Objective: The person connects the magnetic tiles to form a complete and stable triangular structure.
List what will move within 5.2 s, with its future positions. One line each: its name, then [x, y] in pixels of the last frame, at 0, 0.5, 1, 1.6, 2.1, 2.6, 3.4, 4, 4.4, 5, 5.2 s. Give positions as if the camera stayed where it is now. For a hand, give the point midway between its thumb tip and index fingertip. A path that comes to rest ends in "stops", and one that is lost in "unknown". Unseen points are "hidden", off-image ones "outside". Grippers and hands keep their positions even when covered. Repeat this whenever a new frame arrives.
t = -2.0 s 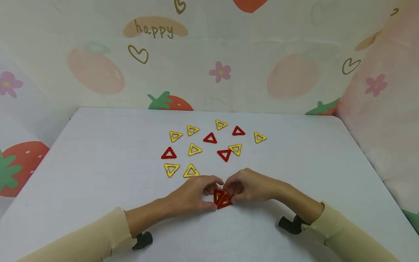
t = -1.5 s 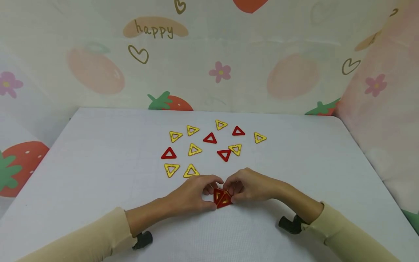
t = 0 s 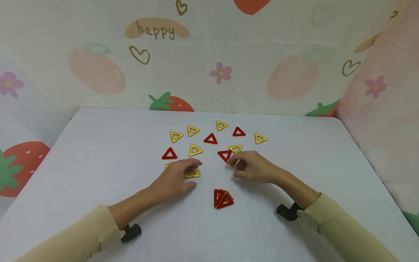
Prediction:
red triangular magnetic tile: [225, 155] [225, 155] [225, 155] [225, 157] [224, 162] [223, 166] [221, 168] stops
yellow triangular magnetic tile: [192, 173] [192, 173] [192, 172] [194, 172] [197, 171] [200, 171] [205, 170] [209, 169] stops
left hand: [199, 171] [194, 165] [194, 164] [196, 164] [198, 163] [201, 162] [206, 161] stops
right hand: [226, 168] [225, 156] [222, 154] [222, 154] [221, 158] [220, 163] [219, 165] stops

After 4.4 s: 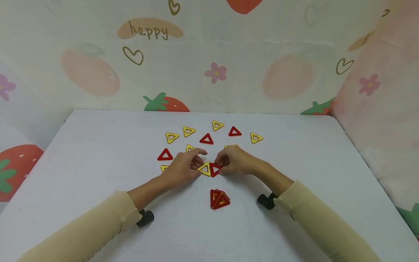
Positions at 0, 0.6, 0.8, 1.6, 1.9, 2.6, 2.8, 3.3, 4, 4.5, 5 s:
right hand: [214, 167] [214, 167] [214, 167] [214, 167] [214, 167] [214, 167] [214, 167] [214, 167] [214, 167] [214, 167] [219, 156]

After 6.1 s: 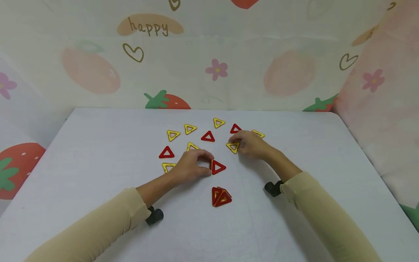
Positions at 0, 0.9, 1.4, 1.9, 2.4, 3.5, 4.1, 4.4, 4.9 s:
yellow triangular magnetic tile: [234, 147] [230, 154] [227, 158] [225, 158] stops
right hand: [229, 144] [226, 150] [224, 153] [222, 154] stops

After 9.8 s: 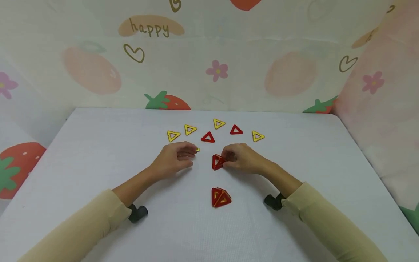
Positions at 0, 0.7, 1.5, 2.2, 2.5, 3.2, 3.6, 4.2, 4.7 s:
yellow triangular magnetic tile: [169, 168] [170, 169] [172, 167] [182, 165] [186, 165] [197, 165] [202, 164] [205, 163] [206, 164]
left hand: [194, 155] [172, 159] [173, 160] [182, 159] [185, 158] [195, 158] [199, 157] stops

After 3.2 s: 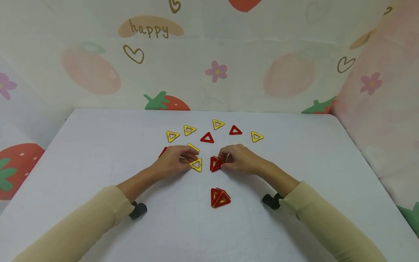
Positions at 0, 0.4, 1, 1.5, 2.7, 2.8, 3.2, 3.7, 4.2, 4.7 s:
yellow triangular magnetic tile: [196, 165] [201, 164] [205, 164] [205, 164] [205, 164] [205, 164] [205, 164] [209, 164] stops
left hand: [195, 159] [199, 158] [202, 157] [202, 158] [204, 156] [204, 156] [204, 155] [210, 152] [211, 152] [213, 154]

